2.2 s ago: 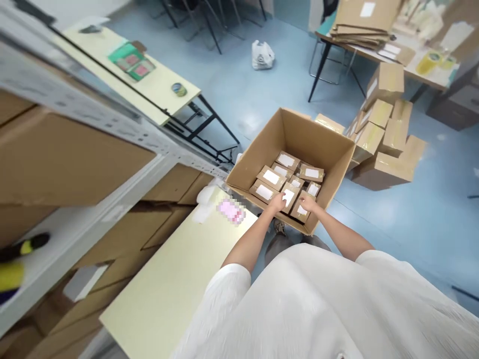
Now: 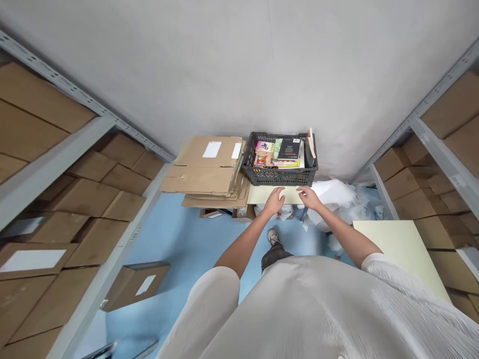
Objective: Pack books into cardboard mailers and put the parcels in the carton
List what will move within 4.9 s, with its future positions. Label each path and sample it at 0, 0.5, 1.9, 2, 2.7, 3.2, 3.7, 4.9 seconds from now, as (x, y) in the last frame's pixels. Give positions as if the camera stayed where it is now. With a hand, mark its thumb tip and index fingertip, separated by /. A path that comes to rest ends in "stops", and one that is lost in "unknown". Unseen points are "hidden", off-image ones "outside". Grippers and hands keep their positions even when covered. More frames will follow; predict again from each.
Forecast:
small pink book: (263, 158) (263, 158) (259, 146) (261, 144) (317, 160) (378, 231) (396, 255) (389, 252)
left hand: (283, 196)/(286, 187) (261, 163)/(267, 159) (253, 145)/(259, 146) (254, 143)/(261, 144) (309, 161)/(314, 162) (365, 223)/(371, 228) (386, 245)/(387, 250) (368, 249)/(376, 250)
right hand: (300, 194)/(295, 191) (276, 164)/(272, 162) (266, 153)/(264, 152) (268, 150)/(267, 149) (326, 171)/(324, 168) (385, 244)/(380, 238) (398, 272)/(393, 262) (383, 254)/(386, 255)

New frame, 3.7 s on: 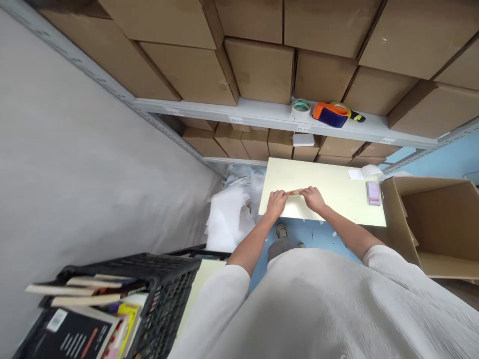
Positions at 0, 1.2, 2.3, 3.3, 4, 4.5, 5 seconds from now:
small pink book: (294, 192) (292, 189) (290, 183) (288, 188) (283, 185) (280, 181) (276, 171)
left hand: (286, 199)/(290, 197) (287, 206)/(290, 197) (288, 190)/(289, 185) (284, 199)/(285, 192) (278, 195)/(279, 190) (277, 203)/(279, 192) (274, 194)/(274, 182)
right hand: (306, 196)/(299, 195) (293, 196)/(294, 192) (291, 187)/(291, 188) (292, 191)/(293, 192) (287, 201)/(285, 196) (285, 206)/(284, 192) (276, 195)/(279, 183)

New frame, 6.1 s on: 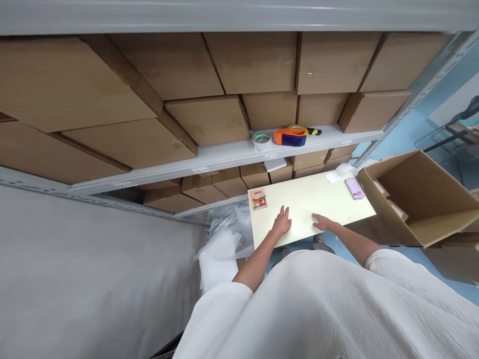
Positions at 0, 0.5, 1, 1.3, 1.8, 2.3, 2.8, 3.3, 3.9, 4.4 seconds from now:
black and yellow utility knife: (314, 132) (314, 132) (308, 129) (313, 129) (344, 184) (346, 194) stops
orange and blue tape dispenser: (291, 137) (291, 137) (291, 137) (291, 137) (291, 137) (291, 137) (291, 137) (289, 136) (314, 153) (335, 196)
left hand: (290, 220)/(289, 208) (310, 209)/(306, 198) (311, 208)/(305, 199) (313, 207)/(308, 199) (316, 209)/(315, 203) (314, 216)/(313, 209) (309, 215)/(308, 209) (299, 213)/(298, 207) (300, 216)/(301, 210) (306, 222)/(308, 216)
right hand: (310, 224)/(312, 213) (326, 176)/(321, 172) (312, 134)/(310, 131) (319, 134)/(317, 131) (346, 190)/(349, 189) (348, 203)/(349, 202) (337, 180)/(334, 179) (297, 141)/(293, 133) (315, 165)/(315, 159) (333, 203)/(335, 201)

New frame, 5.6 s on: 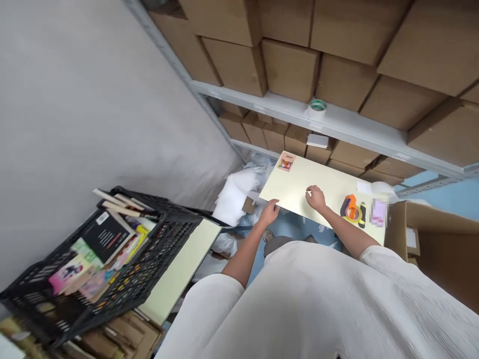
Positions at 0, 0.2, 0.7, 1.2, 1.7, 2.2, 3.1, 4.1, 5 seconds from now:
translucent white foam sheet: hidden hidden (262, 187) (262, 187) (261, 187) (251, 187) (243, 172) (285, 190) (289, 186)
left hand: (277, 207)/(280, 201) (258, 210)/(261, 203) (235, 209)/(237, 203) (241, 206)/(242, 202) (247, 207)/(248, 204) (243, 203)/(241, 199) (244, 181)/(246, 177) (272, 191)/(276, 190) (266, 189)/(263, 180)
right hand: (308, 193)/(306, 192) (285, 192)/(284, 190) (252, 193)/(250, 192) (255, 194)/(255, 194) (259, 198)/(259, 198) (239, 198)/(237, 199) (247, 175)/(246, 178) (312, 210)/(304, 204) (309, 211)/(306, 205)

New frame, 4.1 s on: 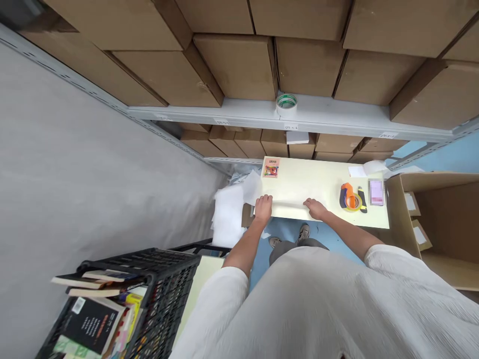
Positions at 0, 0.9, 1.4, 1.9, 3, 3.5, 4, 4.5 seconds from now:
left hand: (267, 203)/(271, 201) (259, 203)/(253, 193) (258, 201)/(261, 193) (258, 208)/(262, 201) (265, 206)/(271, 194) stops
right hand: (313, 209)/(304, 205) (310, 212)/(305, 205) (304, 208)/(305, 202) (301, 211)/(302, 204) (274, 174)/(282, 173) (273, 175)/(283, 171) (280, 167)/(279, 170) unknown

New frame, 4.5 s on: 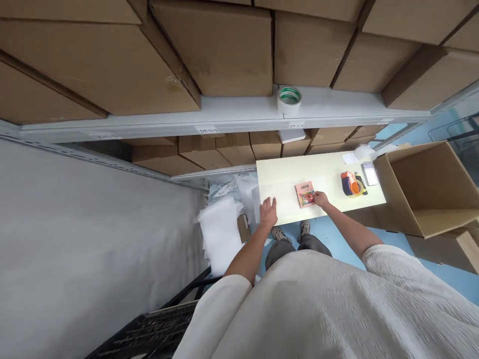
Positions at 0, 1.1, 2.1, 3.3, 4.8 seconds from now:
small pink book: hidden (306, 192) (305, 190) (291, 191) (314, 187)
left hand: (273, 214)/(274, 199) (304, 204)/(304, 193) (303, 203)/(304, 196) (288, 201)/(287, 197) (313, 199)/(313, 192)

